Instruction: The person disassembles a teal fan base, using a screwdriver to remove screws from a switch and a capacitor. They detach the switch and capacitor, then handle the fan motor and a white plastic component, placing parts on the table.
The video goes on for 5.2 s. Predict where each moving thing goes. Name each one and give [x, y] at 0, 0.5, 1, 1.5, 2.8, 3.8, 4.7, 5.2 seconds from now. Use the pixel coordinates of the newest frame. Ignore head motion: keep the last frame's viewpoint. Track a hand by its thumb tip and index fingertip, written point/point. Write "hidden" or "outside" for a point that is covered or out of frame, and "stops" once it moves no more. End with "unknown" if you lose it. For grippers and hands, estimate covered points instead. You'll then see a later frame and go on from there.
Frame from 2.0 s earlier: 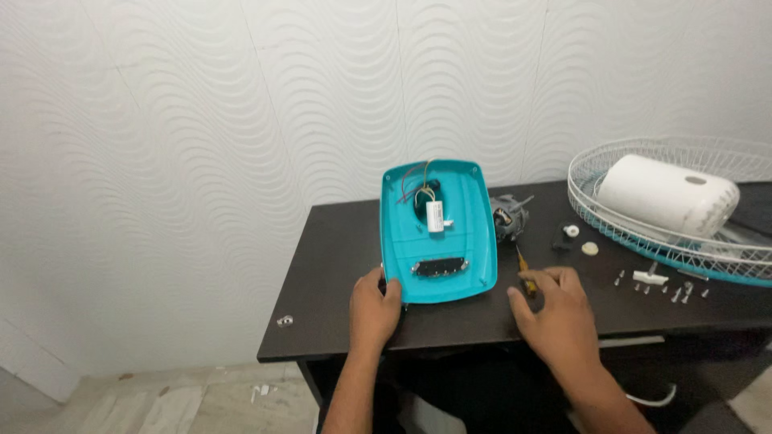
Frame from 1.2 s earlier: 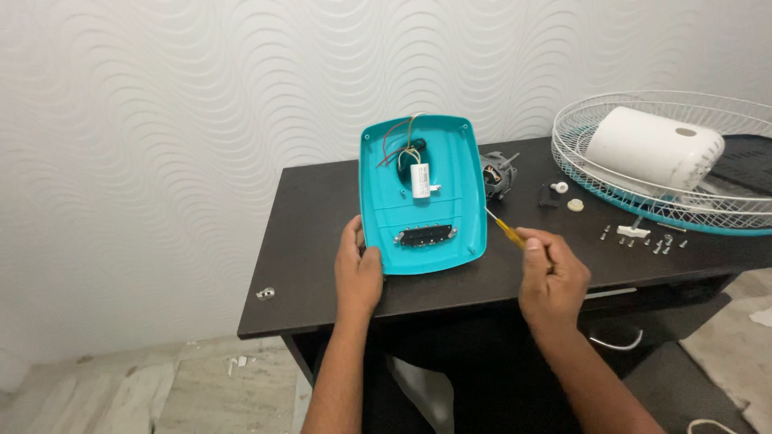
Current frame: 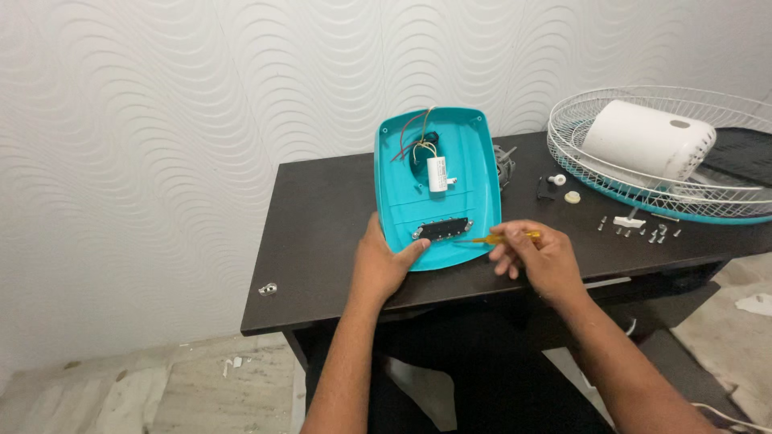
yellow-handled screwdriver: [497, 239] [517, 240] [508, 226] [515, 236] [494, 238] [509, 243] [511, 247] [509, 251]
right hand: [510, 227]/[493, 230] [537, 230]/[516, 233] [526, 218]/[507, 221] [535, 226]/[518, 231] [501, 238]/[512, 242] [497, 246]/[500, 234] [498, 251]/[498, 237] [489, 250]/[500, 239]

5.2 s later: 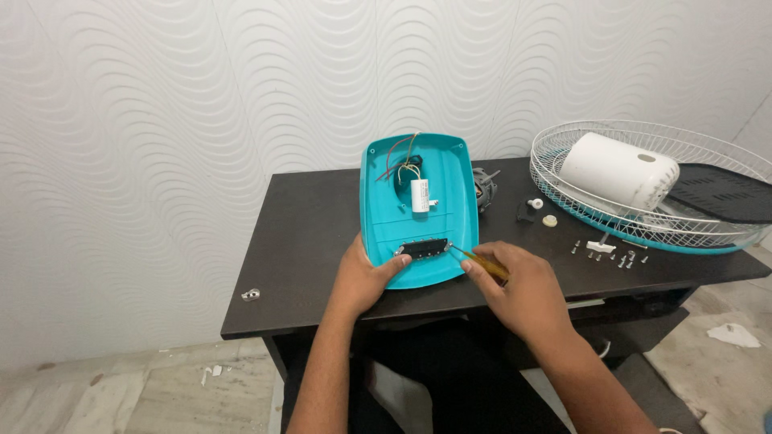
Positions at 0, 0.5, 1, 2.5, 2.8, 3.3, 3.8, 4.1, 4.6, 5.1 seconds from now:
yellow-handled screwdriver: [485, 264] [485, 265] [474, 238] [467, 257] [464, 257] [465, 256] [464, 256] [464, 258] [467, 256] [465, 264]
right hand: [466, 263]/[477, 253] [468, 264]/[468, 253] [457, 237]/[475, 250] [451, 249]/[458, 245] [450, 251]/[460, 245] [450, 250]/[459, 245] [445, 249]/[458, 244] [449, 249]/[458, 246] stops

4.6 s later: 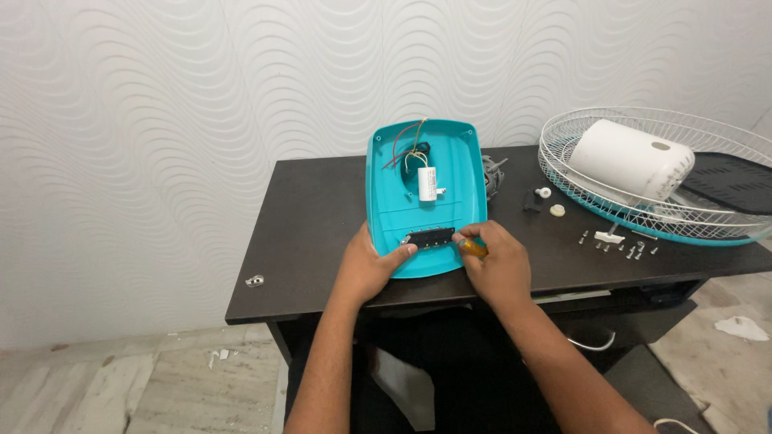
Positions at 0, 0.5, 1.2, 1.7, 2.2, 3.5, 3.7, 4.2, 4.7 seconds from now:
yellow-handled screwdriver: [473, 247] [470, 254] [471, 255] [476, 250] [473, 250] [688, 258] [686, 260] [715, 297] [456, 274]
small silver screw: [457, 235] [457, 236] [458, 240] [461, 236] [459, 237] [661, 249] [657, 253] [647, 254] [647, 254]
left hand: [415, 248]/[391, 220] [415, 249]/[394, 221] [415, 253]/[394, 225] [415, 249]/[394, 222] [414, 252]/[393, 226] [414, 249]/[390, 233] [414, 249]/[389, 232] [407, 252]/[379, 236] [410, 253]/[392, 228]
right hand: [457, 240]/[466, 236] [456, 244]/[462, 234] [458, 247]/[464, 238] [458, 241]/[469, 239] [461, 249]/[467, 236] [662, 258]/[665, 250] [660, 261]/[664, 254] [747, 274]/[694, 261] [439, 276]/[439, 263]

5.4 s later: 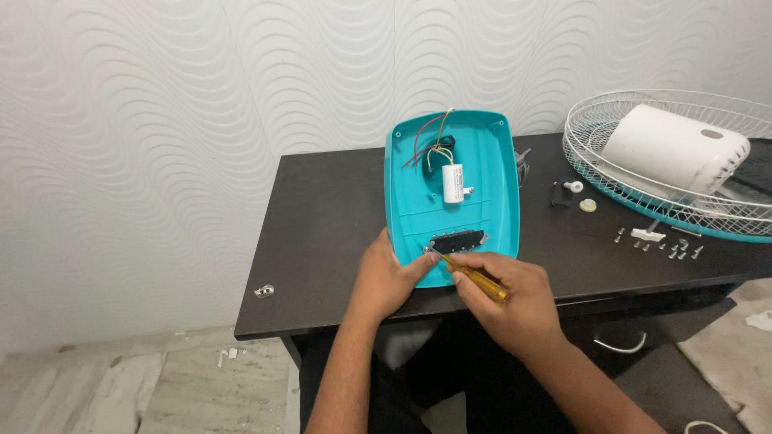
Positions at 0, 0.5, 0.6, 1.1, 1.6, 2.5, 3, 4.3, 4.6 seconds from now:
yellow-handled screwdriver: [475, 276] [469, 278] [470, 280] [471, 267] [461, 268] [466, 271] [470, 274] [473, 275] [467, 273]
right hand: [455, 278]/[452, 256] [453, 280]/[451, 257] [453, 283]/[449, 259] [447, 251]/[447, 253] [438, 273]/[439, 258] [452, 265]/[454, 261] [458, 271]/[459, 262] [457, 271]/[457, 266] [450, 270]/[465, 263]

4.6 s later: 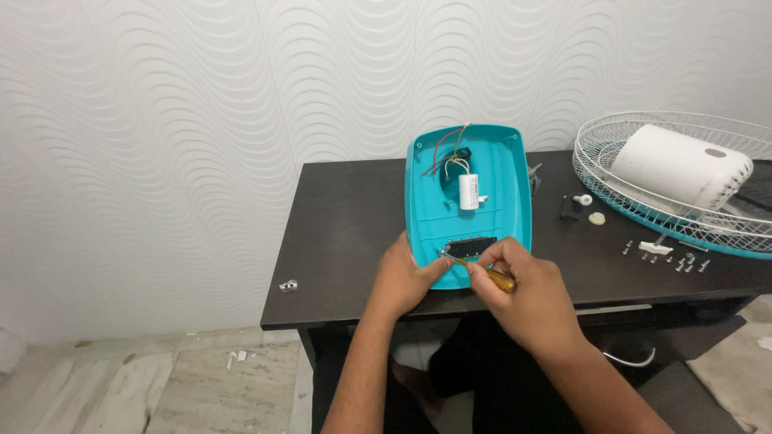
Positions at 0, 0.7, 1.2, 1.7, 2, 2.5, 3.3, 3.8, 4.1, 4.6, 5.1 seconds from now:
yellow-handled screwdriver: [487, 272] [476, 272] [477, 275] [478, 277] [485, 276] [478, 279] [484, 281] stops
right hand: [472, 269]/[485, 264] [472, 283]/[473, 268] [465, 279]/[471, 265] [463, 281]/[468, 267] [466, 272]/[484, 272] [452, 292]/[477, 269] [466, 280]/[476, 272] [465, 282]/[468, 266] [460, 276]/[473, 259] [455, 289]/[462, 274] [464, 287]/[465, 269]

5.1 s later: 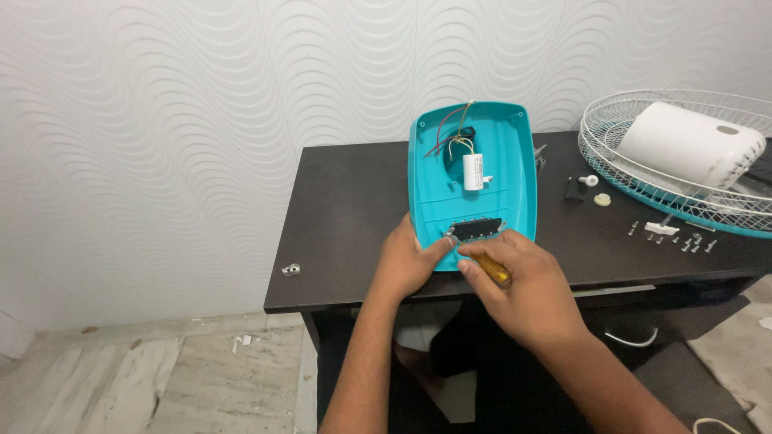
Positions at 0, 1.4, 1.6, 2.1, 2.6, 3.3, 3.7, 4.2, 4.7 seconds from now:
teal fan base: [472, 186] [473, 183] [472, 182] [471, 188] [462, 205] [462, 180] [457, 190] [465, 196] [468, 197]
yellow-handled screwdriver: [487, 265] [460, 237] [457, 241] [452, 250] [446, 255] [443, 267] [424, 259] [436, 266] [499, 250]
left hand: [451, 240]/[435, 217] [446, 241]/[435, 215] [445, 239]/[431, 212] [448, 240]/[428, 215] [437, 245]/[421, 224] [443, 238]/[426, 212] [431, 244]/[418, 225] [436, 244]/[422, 219] [440, 246]/[425, 228]
right hand: [466, 267]/[467, 250] [451, 244]/[457, 231] [449, 251]/[455, 235] [447, 253]/[454, 236] [444, 254]/[448, 237] [454, 249]/[451, 238] [445, 250]/[447, 238] [444, 264]/[444, 242] [489, 253]/[491, 232]

